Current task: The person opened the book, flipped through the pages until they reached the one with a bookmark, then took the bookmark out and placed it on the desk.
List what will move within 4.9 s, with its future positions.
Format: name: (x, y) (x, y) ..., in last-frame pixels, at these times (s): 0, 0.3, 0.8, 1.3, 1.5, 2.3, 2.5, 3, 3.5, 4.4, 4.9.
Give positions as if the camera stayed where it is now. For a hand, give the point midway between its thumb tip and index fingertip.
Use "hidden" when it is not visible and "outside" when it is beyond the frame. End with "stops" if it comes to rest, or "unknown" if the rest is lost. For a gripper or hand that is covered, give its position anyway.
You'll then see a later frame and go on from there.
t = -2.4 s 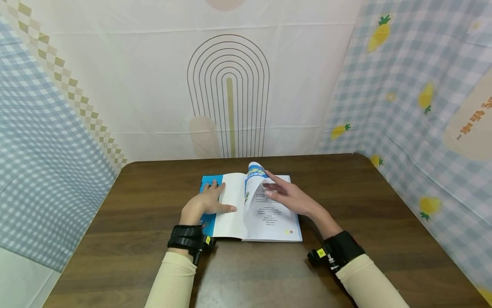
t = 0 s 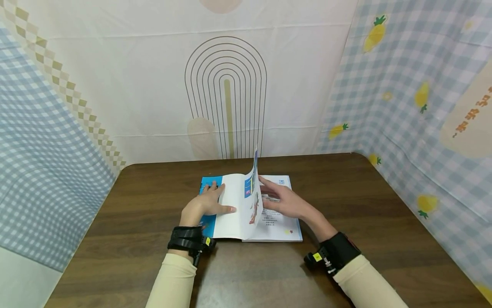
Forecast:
right hand: (260, 188) (258, 191) (251, 199) (249, 207) (249, 210) unknown

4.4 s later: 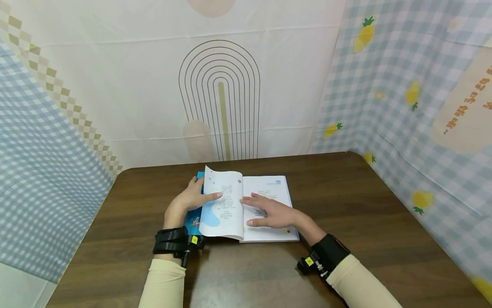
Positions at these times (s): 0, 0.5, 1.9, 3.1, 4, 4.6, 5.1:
right hand: (246, 212) (246, 211) (255, 199) (279, 190) stops

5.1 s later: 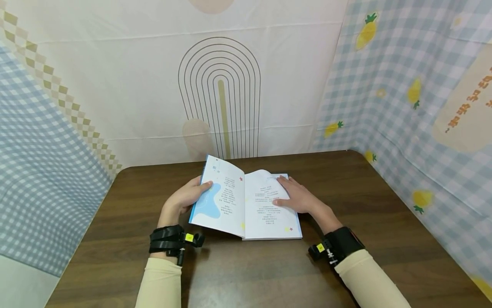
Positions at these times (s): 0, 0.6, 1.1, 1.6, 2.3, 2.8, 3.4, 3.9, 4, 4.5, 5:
right hand: (277, 189) (277, 188) (275, 185) (276, 177) (278, 171) (276, 171) (272, 173) (267, 175) (266, 176) (259, 187) (254, 192)

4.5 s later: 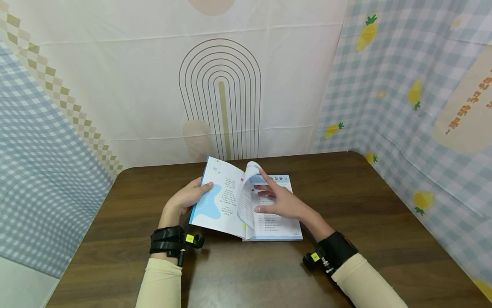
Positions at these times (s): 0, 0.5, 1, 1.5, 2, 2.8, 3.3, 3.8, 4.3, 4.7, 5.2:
right hand: (259, 188) (254, 193) (249, 198) (247, 200) (245, 203) (244, 203) unknown

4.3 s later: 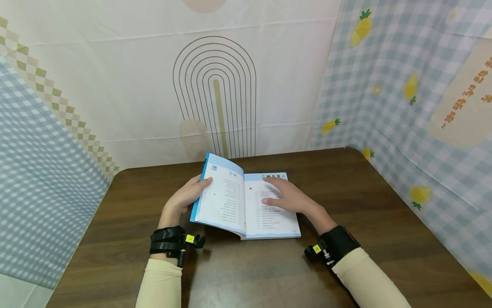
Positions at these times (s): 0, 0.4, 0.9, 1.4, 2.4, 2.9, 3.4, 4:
right hand: (265, 190) (273, 188) (278, 185) stops

